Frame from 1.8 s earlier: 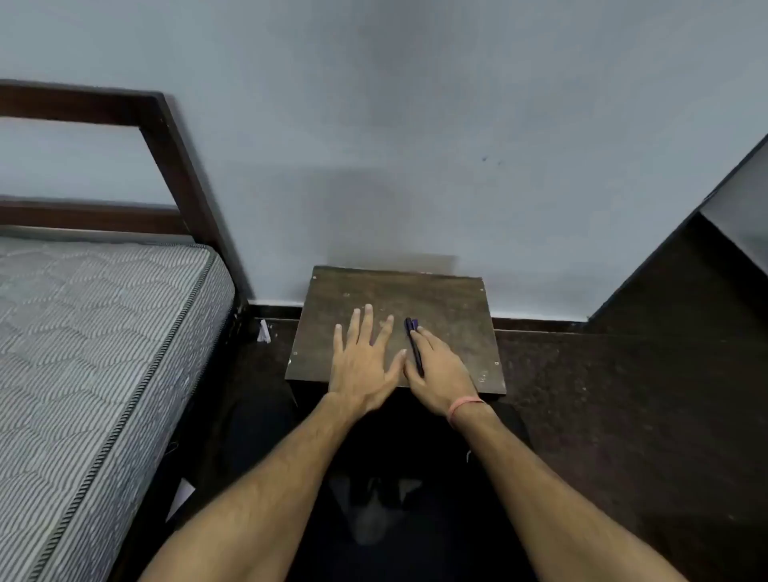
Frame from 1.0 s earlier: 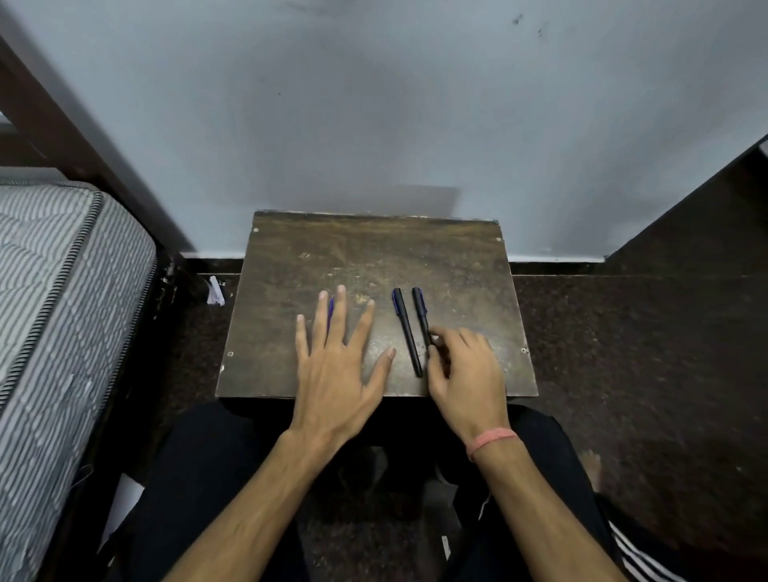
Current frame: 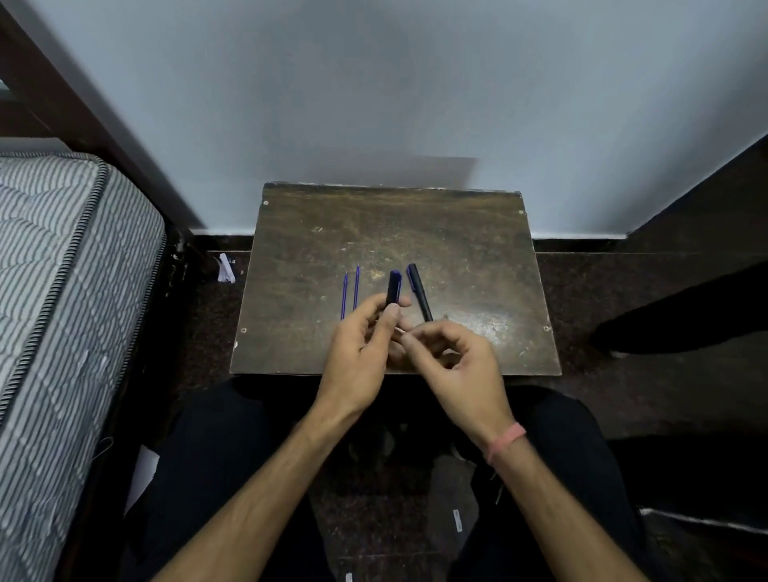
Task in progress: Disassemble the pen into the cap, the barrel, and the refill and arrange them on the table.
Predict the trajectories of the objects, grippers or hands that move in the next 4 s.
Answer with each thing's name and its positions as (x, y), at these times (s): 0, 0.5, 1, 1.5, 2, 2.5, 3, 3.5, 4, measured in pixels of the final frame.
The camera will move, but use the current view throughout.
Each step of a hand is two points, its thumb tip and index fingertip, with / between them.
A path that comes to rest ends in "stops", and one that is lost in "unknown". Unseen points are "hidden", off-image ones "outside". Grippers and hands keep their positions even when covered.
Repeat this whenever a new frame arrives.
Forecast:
black pen barrel: (391, 314) (413, 336) (422, 326) (413, 329) (407, 330) (405, 333) (404, 331) (417, 329) (419, 356)
black pen cap with blue clip: (394, 287) (433, 313) (432, 315) (437, 306) (471, 282) (462, 276) (465, 288) stops
black and blue pen tip section: hidden hidden hidden hidden (414, 320) (411, 320) (410, 317) (433, 306) (429, 300)
left hand: (394, 306)/(412, 302) (426, 324)/(436, 359) (420, 325)/(430, 358) (419, 320)/(445, 351) (403, 338)/(395, 365) (402, 341)/(396, 367) (398, 336)/(410, 364) (419, 333)/(430, 325) (427, 329)/(447, 337)
right hand: (406, 339)/(407, 341) (431, 315)/(424, 307) (435, 307)/(426, 298) (437, 306)/(427, 293) (465, 282)/(485, 272) (466, 273)/(471, 284) (430, 298)/(428, 306) (429, 303)/(417, 307) (433, 292)/(412, 291)

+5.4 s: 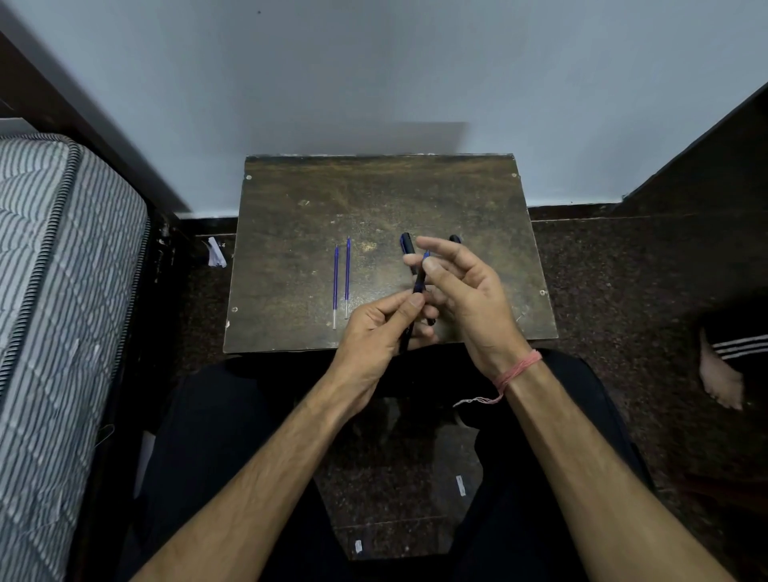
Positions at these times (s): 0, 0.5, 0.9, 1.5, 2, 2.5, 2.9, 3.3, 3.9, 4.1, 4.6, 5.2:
black pen barrel: (410, 322) (411, 323) (401, 318) (392, 318) (393, 318) (393, 319) (393, 320) (389, 327) (396, 321) (394, 321) (385, 318) (407, 308)
black and blue pen tip section: (424, 268) (434, 265) (425, 267) (470, 283) (464, 283) hidden hidden hidden hidden hidden hidden (463, 289)
blue ink refill: hidden (424, 293) (421, 287) (417, 277) (416, 278) (418, 276) (428, 268) (426, 268) (441, 254) (440, 253) (431, 253) (500, 264)
left hand: (421, 299)/(438, 297) (421, 306)/(437, 306) (416, 290)/(432, 294) (405, 292)/(422, 300) (404, 292)/(423, 298) (405, 290)/(423, 300) (406, 296)/(424, 304) (404, 298)/(418, 308) (410, 292)/(422, 302) (409, 295)/(423, 301) (392, 293)/(415, 292) (410, 298)/(414, 280)
right hand: (424, 268)/(419, 249) (441, 262)/(431, 240) (429, 272)/(426, 252) (459, 284)/(470, 278) (454, 273)/(470, 274) (415, 283)/(414, 290) (412, 288)/(407, 294) (412, 296)/(405, 282) (418, 284)/(420, 263) (417, 282)/(426, 276) (420, 287)/(421, 278) (496, 286)/(504, 282)

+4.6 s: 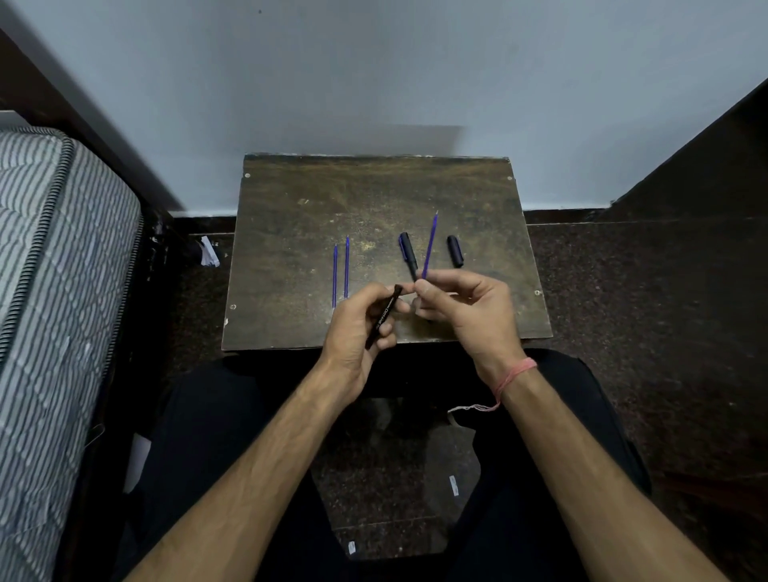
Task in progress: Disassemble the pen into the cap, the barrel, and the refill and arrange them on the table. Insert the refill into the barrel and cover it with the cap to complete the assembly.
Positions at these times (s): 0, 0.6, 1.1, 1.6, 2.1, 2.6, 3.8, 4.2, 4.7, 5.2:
black pen barrel: (384, 316) (406, 307) (399, 309) (303, 319) (315, 311) (322, 315) (369, 338) (385, 340) (393, 344) (403, 344)
blue ink refill: (430, 252) (495, 264) (500, 279) stops
blue ink refill: (347, 270) (347, 270) (347, 270) (347, 270) (350, 275) (366, 288) (415, 285) (430, 291) (415, 314) (411, 323)
left hand: (392, 292)/(414, 291) (409, 296)/(413, 279) (401, 298)/(406, 282) (304, 309)/(301, 288) (324, 321)/(321, 300) (330, 325)/(328, 306) (369, 352)/(372, 332) (383, 357)/(387, 333) (391, 358)/(397, 337) (402, 359)/(404, 338)
right hand: (419, 285)/(420, 277) (493, 286)/(500, 282) (476, 292)/(485, 291) (358, 325)/(346, 309) (363, 308)/(364, 314) (371, 289)/(378, 287) (399, 317)/(395, 312) (413, 315)/(411, 307) (402, 340)/(414, 305) (417, 323)/(422, 310)

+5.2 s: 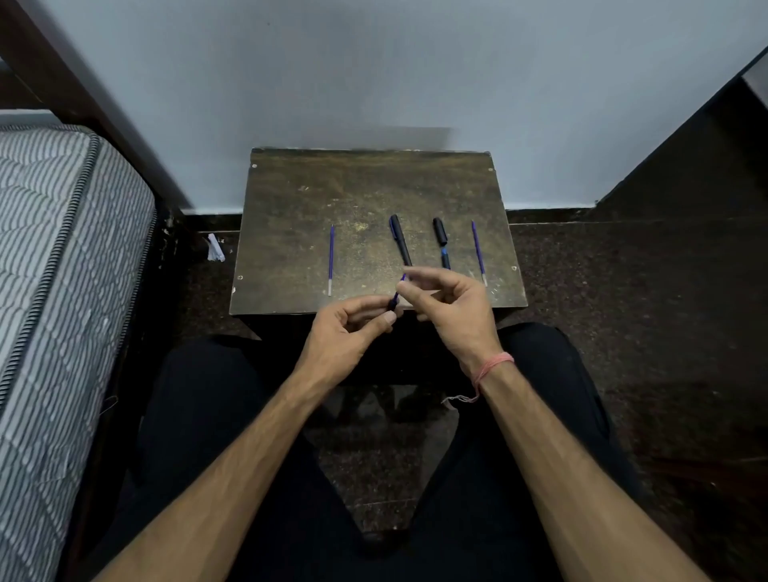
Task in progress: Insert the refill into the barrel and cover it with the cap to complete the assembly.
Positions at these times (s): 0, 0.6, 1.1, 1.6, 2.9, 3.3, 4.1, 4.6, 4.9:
black pen barrel: (391, 307) (388, 302) (397, 306) (393, 301) (383, 299) stops
black and blue pen tip section: (445, 258) (447, 267) (447, 251) (443, 255) (400, 280) stops
left hand: (390, 320)/(392, 302) (391, 314)/(391, 297) (396, 317)/(397, 303) (397, 308)/(396, 293) (383, 307)/(386, 292) stops
right hand: (402, 285)/(407, 275) (446, 272)/(443, 276) (441, 267)/(444, 240) (436, 263)/(435, 251) (392, 289)/(394, 287) (403, 277)/(400, 262) (394, 279)/(397, 270) (396, 266)/(409, 284) (391, 281)/(398, 278)

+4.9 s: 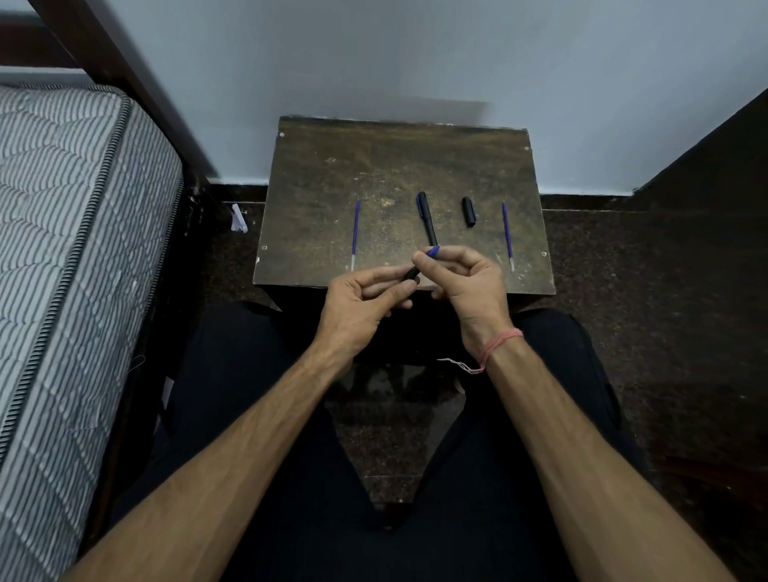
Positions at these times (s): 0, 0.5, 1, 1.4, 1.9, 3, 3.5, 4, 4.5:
black pen barrel: (409, 276) (419, 278) (417, 269) (407, 272) (405, 269) (421, 289) (423, 293) (416, 255) (412, 228)
black pen cap with blue clip: (469, 211) (469, 211) (469, 211) (467, 207) (467, 273) (440, 267) (439, 270) (439, 210) (410, 201)
black and blue pen tip section: (427, 257) (434, 257) (429, 248) (418, 245) (416, 242) hidden hidden hidden hidden
left hand: (412, 285)/(412, 268) (415, 284)/(422, 281) (414, 277)/(418, 273) (406, 279)/(410, 269) (405, 277)/(407, 265) (418, 295)/(422, 283) (424, 297)/(427, 285) (414, 277)/(408, 260) (416, 259)/(415, 257)
right hand: (417, 259)/(424, 256) (420, 265)/(426, 261) (460, 224)/(464, 206) (461, 211)/(458, 197) (467, 280)/(457, 278) (451, 252)/(443, 244) (446, 255)/(439, 254) (423, 238)/(436, 224) (409, 241)/(415, 233)

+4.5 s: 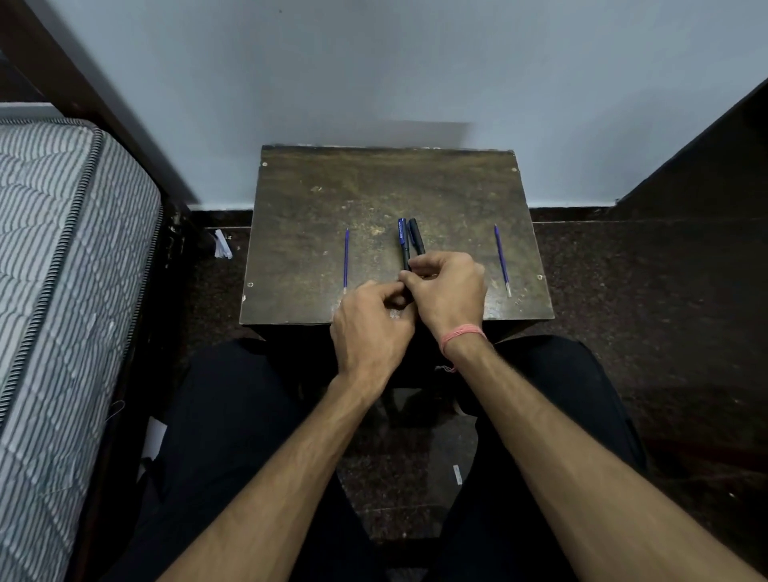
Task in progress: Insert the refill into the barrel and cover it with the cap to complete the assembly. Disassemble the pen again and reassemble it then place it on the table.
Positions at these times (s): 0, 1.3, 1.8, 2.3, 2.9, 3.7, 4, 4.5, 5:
black pen barrel: (421, 248) (405, 314) (423, 324) (416, 335) (385, 285) (427, 300) (433, 312) (446, 348) (431, 331)
black pen cap with blue clip: (415, 232) (401, 270) (424, 296) (445, 274) (429, 236) stops
left hand: (411, 291)/(409, 287) (401, 294)/(407, 288) (418, 303)/(404, 351) (435, 306)/(395, 358) (382, 302)/(389, 328) (430, 308)/(445, 297) (423, 314)/(433, 309) (440, 316)/(456, 332) (430, 311)/(445, 316)
right hand: (403, 271)/(408, 263) (399, 338)/(424, 306) (426, 297)/(423, 295) (453, 270)/(442, 275) (424, 236)/(439, 226) (434, 290)/(439, 287) (436, 282)/(435, 283) (450, 271)/(436, 285) (437, 280)/(424, 264)

